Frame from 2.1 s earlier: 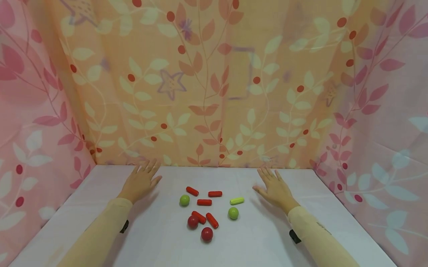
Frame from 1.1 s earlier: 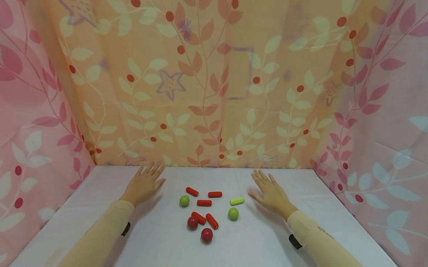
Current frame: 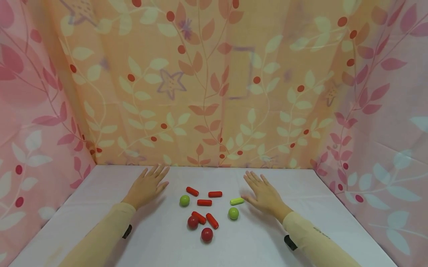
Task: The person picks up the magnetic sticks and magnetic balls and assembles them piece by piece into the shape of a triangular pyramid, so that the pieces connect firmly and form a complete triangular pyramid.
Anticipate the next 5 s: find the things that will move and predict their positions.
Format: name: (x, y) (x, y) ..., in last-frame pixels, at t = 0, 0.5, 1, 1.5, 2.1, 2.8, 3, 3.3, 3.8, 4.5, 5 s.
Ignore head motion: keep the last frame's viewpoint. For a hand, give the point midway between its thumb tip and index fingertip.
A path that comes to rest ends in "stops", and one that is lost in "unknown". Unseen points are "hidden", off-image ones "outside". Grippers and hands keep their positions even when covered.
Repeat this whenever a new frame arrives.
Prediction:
right hand: (242, 187) (239, 188) (236, 190) (230, 192) (225, 193) (219, 196) (217, 197) (216, 198) (212, 198) (209, 197) (206, 196)

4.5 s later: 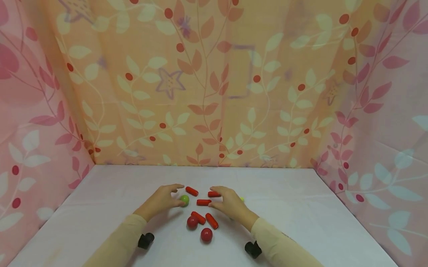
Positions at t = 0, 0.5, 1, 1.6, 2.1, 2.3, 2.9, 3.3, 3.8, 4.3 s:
red magnetic stick: (204, 202) (204, 202) (204, 202) (204, 202) (204, 202) (204, 202) (203, 202) (203, 202) (206, 198) (211, 195)

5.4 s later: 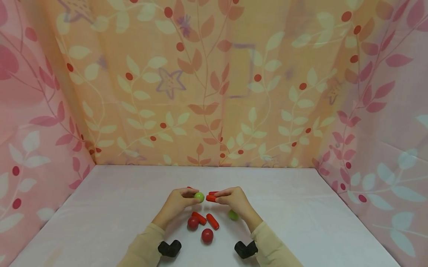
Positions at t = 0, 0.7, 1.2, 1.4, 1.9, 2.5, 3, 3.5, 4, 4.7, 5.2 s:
green magnetic ball: (199, 197) (200, 197) (201, 196) (202, 196) (203, 196) (203, 196) (205, 197) (208, 199) (211, 201) (213, 199) (214, 199)
red magnetic stick: (213, 198) (211, 198) (213, 198) (213, 198) (215, 200) (215, 201) (216, 205) (219, 209) (221, 211) stops
left hand: (200, 197) (200, 196) (201, 197) (201, 196) (202, 196) (203, 196) (204, 197) (206, 199) (209, 200) (204, 205) (197, 214)

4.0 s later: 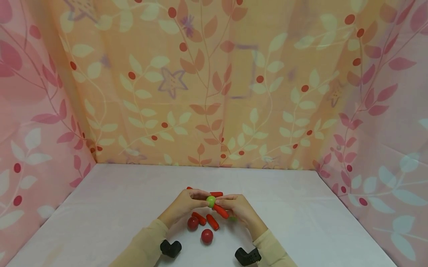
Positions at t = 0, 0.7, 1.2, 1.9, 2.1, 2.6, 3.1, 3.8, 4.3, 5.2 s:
red magnetic stick: (199, 219) (199, 219) (199, 219) (201, 218) (200, 212) (199, 203) (201, 203) (205, 203) stops
left hand: (210, 200) (204, 206) (197, 214) (198, 217) (196, 213) (195, 204) (196, 205) (200, 205) (202, 206) (205, 207)

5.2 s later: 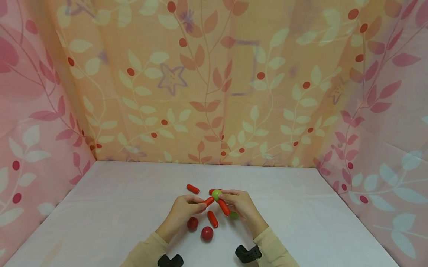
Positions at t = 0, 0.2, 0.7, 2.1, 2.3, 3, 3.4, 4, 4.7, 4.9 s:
green magnetic ball: (217, 194) (217, 194) (217, 194) (222, 196) (225, 195) (247, 193) (254, 194) (262, 197) stops
red magnetic stick: (224, 207) (224, 207) (224, 207) (222, 211) (225, 211) (245, 207) (252, 209) (260, 210) (259, 211) (257, 213)
red magnetic stick: (208, 202) (208, 202) (208, 202) (211, 199) (213, 198) (233, 193) (241, 194) (248, 195) (248, 197) (245, 197)
left hand: (205, 205) (205, 206) (204, 205) (207, 199) (210, 198) (221, 201) (227, 205) (233, 211) (234, 213) (230, 208)
right hand: (218, 194) (218, 194) (218, 194) (221, 196) (223, 195) (246, 191) (254, 193) (261, 195) (260, 198) (258, 198)

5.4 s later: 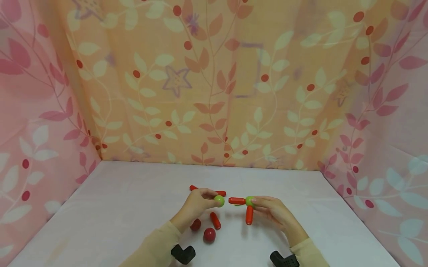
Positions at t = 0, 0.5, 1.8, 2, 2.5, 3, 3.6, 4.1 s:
green magnetic ball: (251, 201) (245, 200) (243, 198) (242, 198) (242, 203) (241, 207) (243, 212) (245, 214)
red magnetic stick: (249, 215) (244, 215) (242, 212) (240, 212) (237, 216) (235, 219) (235, 222) (237, 225)
red magnetic stick: (237, 201) (231, 201) (230, 200) (229, 199) (228, 201) (227, 204) (228, 206) (230, 209)
right hand: (250, 200) (244, 199) (243, 196) (242, 197) (242, 202) (237, 204) (230, 207) (228, 209)

